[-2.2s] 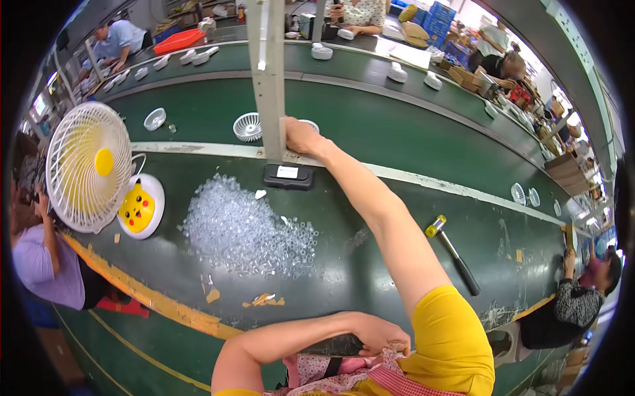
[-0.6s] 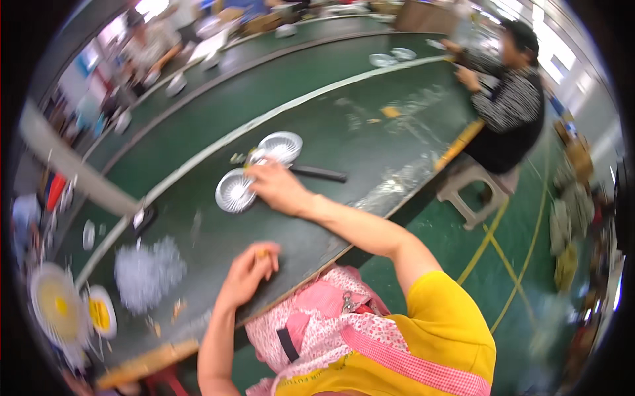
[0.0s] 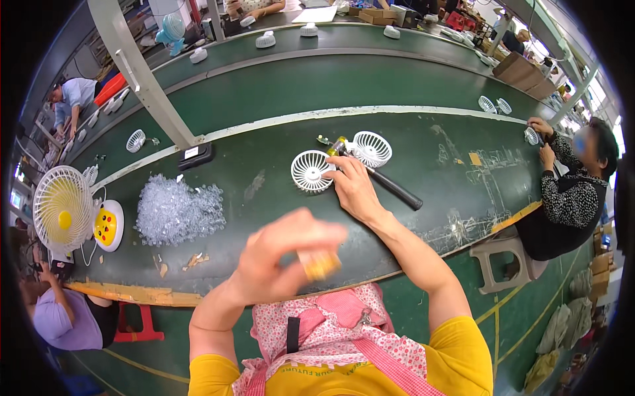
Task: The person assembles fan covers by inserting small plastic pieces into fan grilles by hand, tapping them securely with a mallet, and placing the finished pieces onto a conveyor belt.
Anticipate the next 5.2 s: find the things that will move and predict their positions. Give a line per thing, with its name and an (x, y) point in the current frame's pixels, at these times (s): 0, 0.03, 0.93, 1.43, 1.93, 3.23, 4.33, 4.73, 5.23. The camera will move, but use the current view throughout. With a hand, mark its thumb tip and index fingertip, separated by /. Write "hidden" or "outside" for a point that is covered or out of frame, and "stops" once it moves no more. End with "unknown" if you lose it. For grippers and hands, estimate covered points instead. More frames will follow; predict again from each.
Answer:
white round fan grille: (313, 171) (313, 171) (309, 167) (307, 168) (310, 169) hidden (293, 171) (294, 171) (279, 170)
small yellow snack piece: (319, 263) (328, 287) hidden hidden (377, 290) hidden hidden hidden hidden
left hand: (323, 251)/(338, 229) (327, 274)/(344, 256) outside outside (385, 300)/(384, 304) (307, 337)/(304, 326) (308, 197)/(314, 170) (311, 196)/(318, 185) (299, 191)/(300, 183)
right hand: (340, 183)/(327, 176) (340, 182)/(327, 175) (335, 179)/(324, 173) (326, 181)/(319, 175) (335, 180)/(326, 174) (338, 172)/(330, 168) (339, 186)/(336, 157) (330, 180)/(321, 160) (311, 192)/(308, 177)

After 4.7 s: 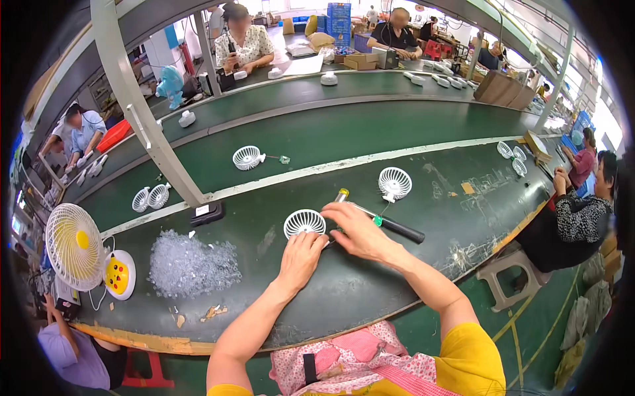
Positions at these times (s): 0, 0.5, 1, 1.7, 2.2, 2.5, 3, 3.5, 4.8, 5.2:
white round fan grille: (305, 226) (290, 226) (290, 227) (319, 257) (316, 254) (319, 256) (315, 256) (316, 257) (320, 256) (322, 250)
white round fan grille: (395, 182) (395, 182) (395, 182) (395, 182) (395, 182) (395, 182) (424, 176) (450, 201) stops
white round fan grille: (141, 200) (141, 200) (141, 200) (141, 200) (141, 200) (141, 200) (141, 200) (141, 200) (366, 121) (424, 164)
white round fan grille: (158, 196) (158, 196) (158, 196) (158, 196) (158, 196) (158, 196) (158, 196) (158, 196) (366, 131) (425, 172)
white round fan grille: (247, 157) (247, 157) (247, 157) (247, 157) (247, 157) (247, 157) (247, 157) (247, 157) (395, 136) (436, 161)
left hand: (321, 247)/(327, 236) (310, 244)/(311, 236) (308, 243)/(308, 236) (313, 244)/(307, 236) (320, 271)/(313, 246) (323, 272)/(316, 248) (319, 270)/(315, 247) (329, 272)/(319, 251) (325, 273)/(322, 249) (323, 267)/(316, 249)
right hand: (338, 231)/(328, 213) (322, 244)/(317, 230) (320, 242)/(318, 237) (321, 235)/(315, 234) (326, 233)/(326, 230) (331, 232)/(329, 224) (413, 191)/(417, 176) (293, 160)/(286, 136) (376, 141)/(375, 132) (442, 175)/(429, 168)

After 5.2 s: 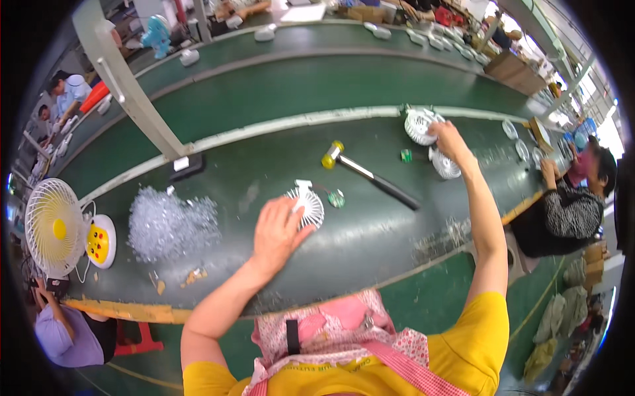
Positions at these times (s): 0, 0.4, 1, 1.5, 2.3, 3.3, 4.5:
yellow-headed mallet with black handle: (370, 176) (370, 176) (346, 189) (390, 178) stops
white round fan grille: (305, 209) (303, 223) (280, 227) (284, 223) (286, 231) (274, 238) (339, 95)
white round fan grille: (435, 123) (446, 136) stops
left hand: (305, 228)/(298, 209) (304, 227)/(298, 206) (307, 228)/(298, 211) (204, 197)/(201, 192) (260, 195)/(266, 191) (271, 197)/(273, 191) (280, 204)/(270, 182)
right hand: (438, 137)/(425, 129) (372, 172)/(375, 155) (352, 182)/(351, 171) (309, 185)/(303, 176) (292, 198)/(290, 189) (291, 197)/(291, 190) (368, 116)/(375, 103)

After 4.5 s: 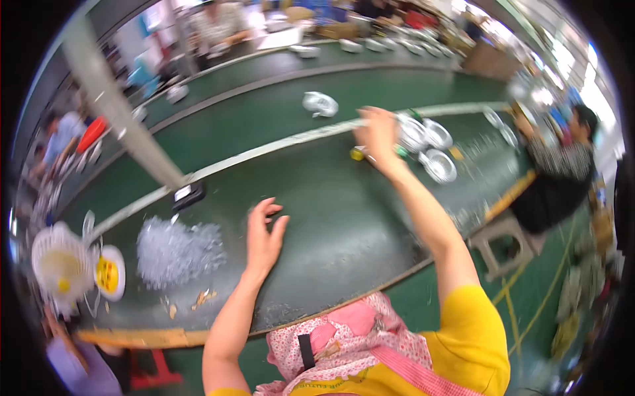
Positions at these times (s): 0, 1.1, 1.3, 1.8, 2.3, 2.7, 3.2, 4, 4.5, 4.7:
yellow-headed mallet with black handle: (375, 164) (375, 164) (375, 164) (375, 164) (375, 164) (375, 164) (399, 176) (360, 180) (377, 184) (377, 184)
white round fan grille: (409, 132) (288, 191) (286, 193) (257, 201) (279, 206) (298, 224) (306, 217) (304, 223) (300, 224) (298, 226)
left hand: (287, 218)/(276, 197) (278, 215)/(287, 204) (289, 221)/(295, 209) (279, 218)/(280, 209) (288, 218)/(282, 214) (290, 214)/(281, 205) (309, 236)/(303, 216) (270, 215)/(268, 201) (200, 221)/(199, 220) (207, 208)/(203, 206)
right hand: (363, 128)/(369, 115) (315, 196)/(304, 192) (311, 195)/(294, 186) (291, 220)/(290, 217) (298, 207)/(291, 206) (298, 201)/(294, 202) (379, 179)/(380, 160) (357, 177)/(353, 166) (310, 200)/(306, 197) (304, 200)/(302, 197)

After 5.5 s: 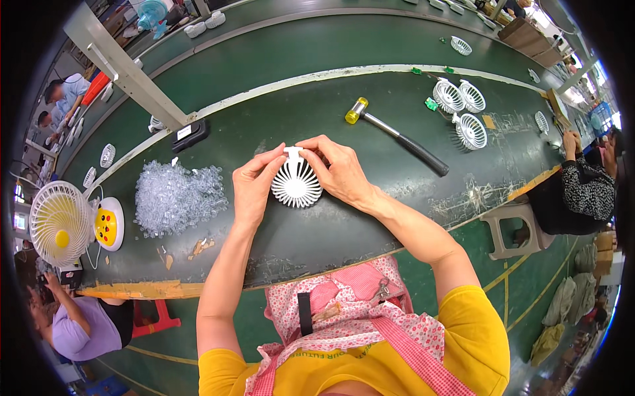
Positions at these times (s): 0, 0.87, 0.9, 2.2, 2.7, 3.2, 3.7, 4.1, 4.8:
yellow-headed mallet with black handle: (398, 137) (398, 137) (398, 137) (398, 137) (398, 137) (398, 137) (398, 137) (398, 137) (383, 117)
white round fan grille: (297, 182) (309, 183) (312, 182) (453, 47) stops
white round fan grille: (447, 96) (447, 96) (447, 96) (287, 135) (270, 143) (263, 143) (292, 155) (310, 157) (307, 159)
left hand: (281, 159)/(282, 145) (283, 155)/(284, 148) (280, 156)/(281, 148) (288, 172)/(300, 161) (287, 164)/(293, 148) (284, 163)/(283, 156) (296, 167)/(287, 160) (306, 172)/(304, 154) (311, 178)/(308, 158)
right hand: (303, 154)/(302, 146) (306, 153)/(308, 147) (301, 155)/(303, 148) (320, 143)/(306, 138) (298, 161)/(299, 158) (301, 158)/(301, 152) (303, 162)/(300, 159) (323, 134)/(326, 131) (368, 122)/(363, 106)

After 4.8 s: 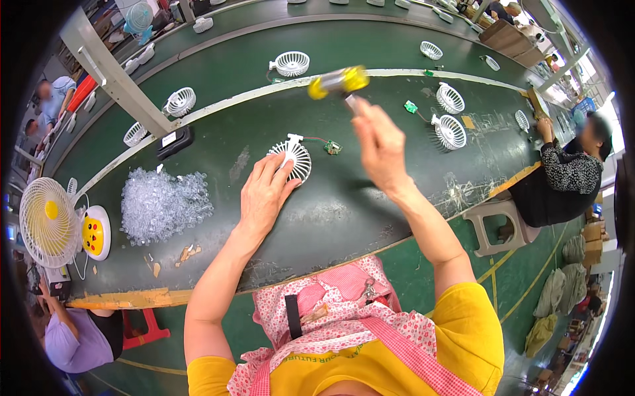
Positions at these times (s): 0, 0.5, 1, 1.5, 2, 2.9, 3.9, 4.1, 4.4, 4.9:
yellow-headed mallet with black handle: (362, 119) (369, 154) stops
white round fan grille: (290, 162) (285, 166) (287, 168) (284, 175) (278, 186) (274, 188) (277, 187) (282, 191) (266, 134) (220, 79)
left hand: (294, 182)/(291, 162) (295, 179)/(288, 161) (195, 170)/(193, 167) (204, 173)/(202, 171) (210, 165)/(207, 162) (248, 158)/(253, 148) (262, 164)/(262, 154) (267, 167)/(267, 159) (245, 151)/(239, 135) (263, 154)/(263, 142)
right hand: (348, 124)/(343, 109) (318, 137)/(313, 124) (305, 140)/(305, 137) (299, 146)/(299, 142) (289, 157)/(289, 149) (281, 164)/(282, 154) (284, 159)/(285, 151) (286, 162)/(285, 155) (274, 116)/(276, 110) (286, 82)/(289, 75)

